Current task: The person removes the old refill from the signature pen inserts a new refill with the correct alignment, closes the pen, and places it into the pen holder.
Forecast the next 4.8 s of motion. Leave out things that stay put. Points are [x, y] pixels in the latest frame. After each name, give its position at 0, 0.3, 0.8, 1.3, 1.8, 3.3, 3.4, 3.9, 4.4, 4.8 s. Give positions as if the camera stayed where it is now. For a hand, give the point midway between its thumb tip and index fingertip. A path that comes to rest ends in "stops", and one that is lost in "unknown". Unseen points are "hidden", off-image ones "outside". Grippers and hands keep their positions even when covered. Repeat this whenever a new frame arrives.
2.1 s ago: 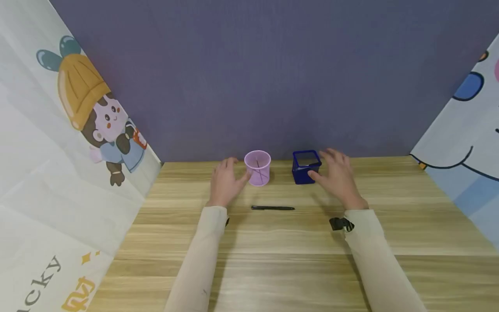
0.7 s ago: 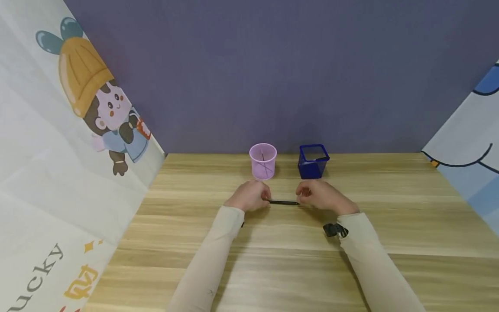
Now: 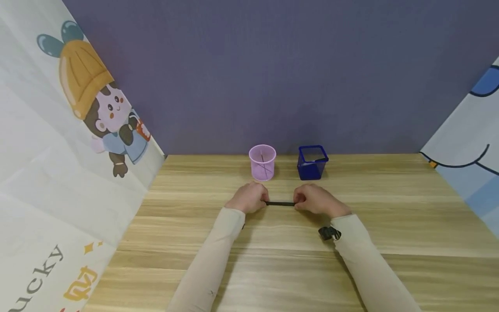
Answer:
black pen front section with grip: [290, 204] [290, 204] [291, 200] [292, 193] [294, 189] stops
black pen rear barrel: [271, 204] [271, 204] [272, 200] [275, 193] [275, 189] [274, 186] stops
left hand: [268, 205] [269, 206] [269, 203] [272, 195] [272, 191] stops
right hand: [298, 207] [299, 207] [299, 202] [300, 195] [302, 191] stops

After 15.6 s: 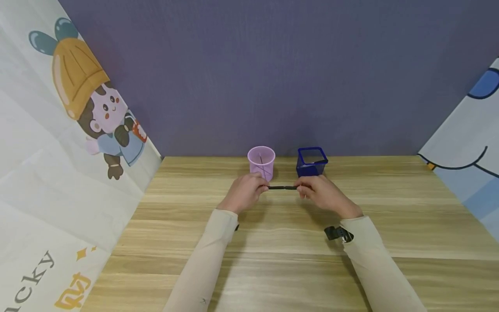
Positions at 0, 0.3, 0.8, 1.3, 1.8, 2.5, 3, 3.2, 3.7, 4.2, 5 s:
black pen front section with grip: [294, 188] [293, 188] [293, 188] [294, 188] [295, 187] [296, 187] [298, 186] [298, 186] [300, 186] [301, 185] [305, 183]
right hand: [299, 189] [300, 190] [301, 190] [301, 190] [301, 190] [304, 189] [305, 189] [305, 189] [306, 188] [308, 188] [312, 186]

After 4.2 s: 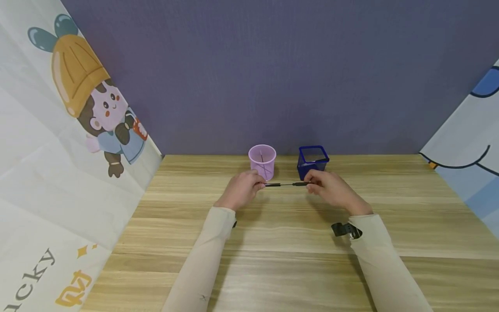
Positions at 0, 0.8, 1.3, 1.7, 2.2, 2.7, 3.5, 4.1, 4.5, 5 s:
black pen rear barrel: [269, 185] [267, 184] [267, 184] [265, 182] [265, 187] [266, 194] [265, 204] stops
left hand: [267, 187] [266, 187] [265, 186] [264, 185] [263, 189] [264, 196] [263, 207] [265, 208] [269, 191] [276, 185]

